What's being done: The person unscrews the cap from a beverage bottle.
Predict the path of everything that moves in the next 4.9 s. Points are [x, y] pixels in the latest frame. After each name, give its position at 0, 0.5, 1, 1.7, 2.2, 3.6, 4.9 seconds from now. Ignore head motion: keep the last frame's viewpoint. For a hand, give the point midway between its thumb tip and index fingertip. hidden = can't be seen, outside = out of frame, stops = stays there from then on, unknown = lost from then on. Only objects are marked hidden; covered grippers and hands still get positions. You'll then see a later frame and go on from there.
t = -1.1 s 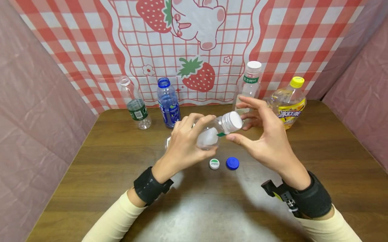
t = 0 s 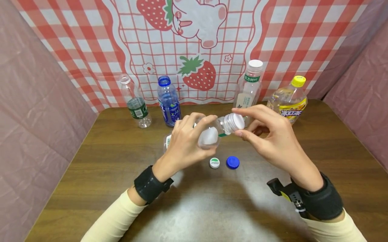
clear square bottle with green neck label: [202, 134] [202, 134] [200, 134] [202, 135] [201, 135] [199, 132] [206, 96]
white bottle cap: [237, 122] [238, 122] [238, 123] [238, 122] [239, 124] [256, 158] [255, 164]
left hand: [220, 133] [220, 133] [219, 132] [220, 134] [220, 134] [217, 130] [217, 86]
right hand: [237, 124] [240, 121] [239, 123] [238, 123] [237, 123] [256, 160] [255, 157]

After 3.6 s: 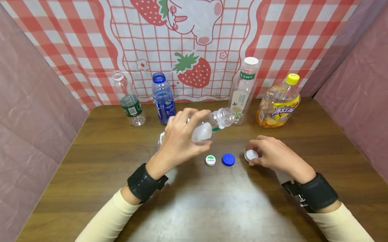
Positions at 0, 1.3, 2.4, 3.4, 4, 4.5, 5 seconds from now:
clear square bottle with green neck label: [196, 130] [202, 93] stops
clear tea bottle with cream label and green neck band: [243, 93] [243, 93] [243, 93] [243, 93] [246, 94] [245, 95] [199, 120]
white bottle cap: [250, 62] [250, 62] [250, 62] [250, 62] [250, 62] [251, 62] [209, 100]
left hand: [214, 128] [212, 83] [207, 83] [253, 82] [253, 83] [252, 86] [211, 117]
right hand: [251, 157] [251, 155] [249, 155] [253, 153] [254, 152] [254, 149] [251, 147]

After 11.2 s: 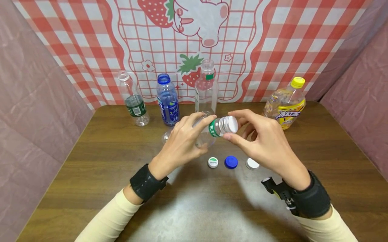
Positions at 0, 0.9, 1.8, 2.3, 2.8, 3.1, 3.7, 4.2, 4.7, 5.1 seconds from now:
clear tea bottle with cream label and green neck band: [199, 132] [198, 132] [199, 130] [200, 129] [205, 124] [232, 105] [241, 92] stops
white bottle cap: [231, 124] [231, 124] [278, 142] [273, 163] stops
left hand: [214, 132] [214, 131] [213, 129] [212, 128] [216, 122] [241, 100] [252, 83] [253, 85] [254, 93] [294, 105]
right hand: [231, 125] [233, 127] [281, 145] [276, 164] [277, 160] [276, 159] [274, 160] [275, 160] stops

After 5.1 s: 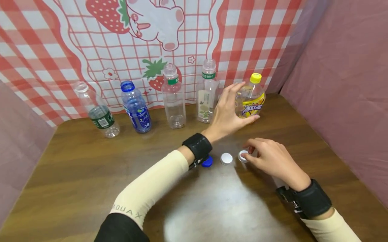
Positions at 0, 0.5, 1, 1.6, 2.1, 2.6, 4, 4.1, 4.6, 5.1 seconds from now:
iced tea bottle with yellow label: [249, 101] [249, 104] [246, 105] [181, 128] [177, 132] stops
yellow bottle cap: [256, 78] [257, 78] [252, 78] [188, 105] [191, 117] [199, 126] stops
left hand: [253, 100] [257, 91] [253, 96] [187, 122] [185, 131] [188, 133] stops
right hand: [246, 153] [250, 151] [249, 152] [240, 152] [222, 142] [207, 126] [208, 123] [209, 125] [205, 127] [201, 124]

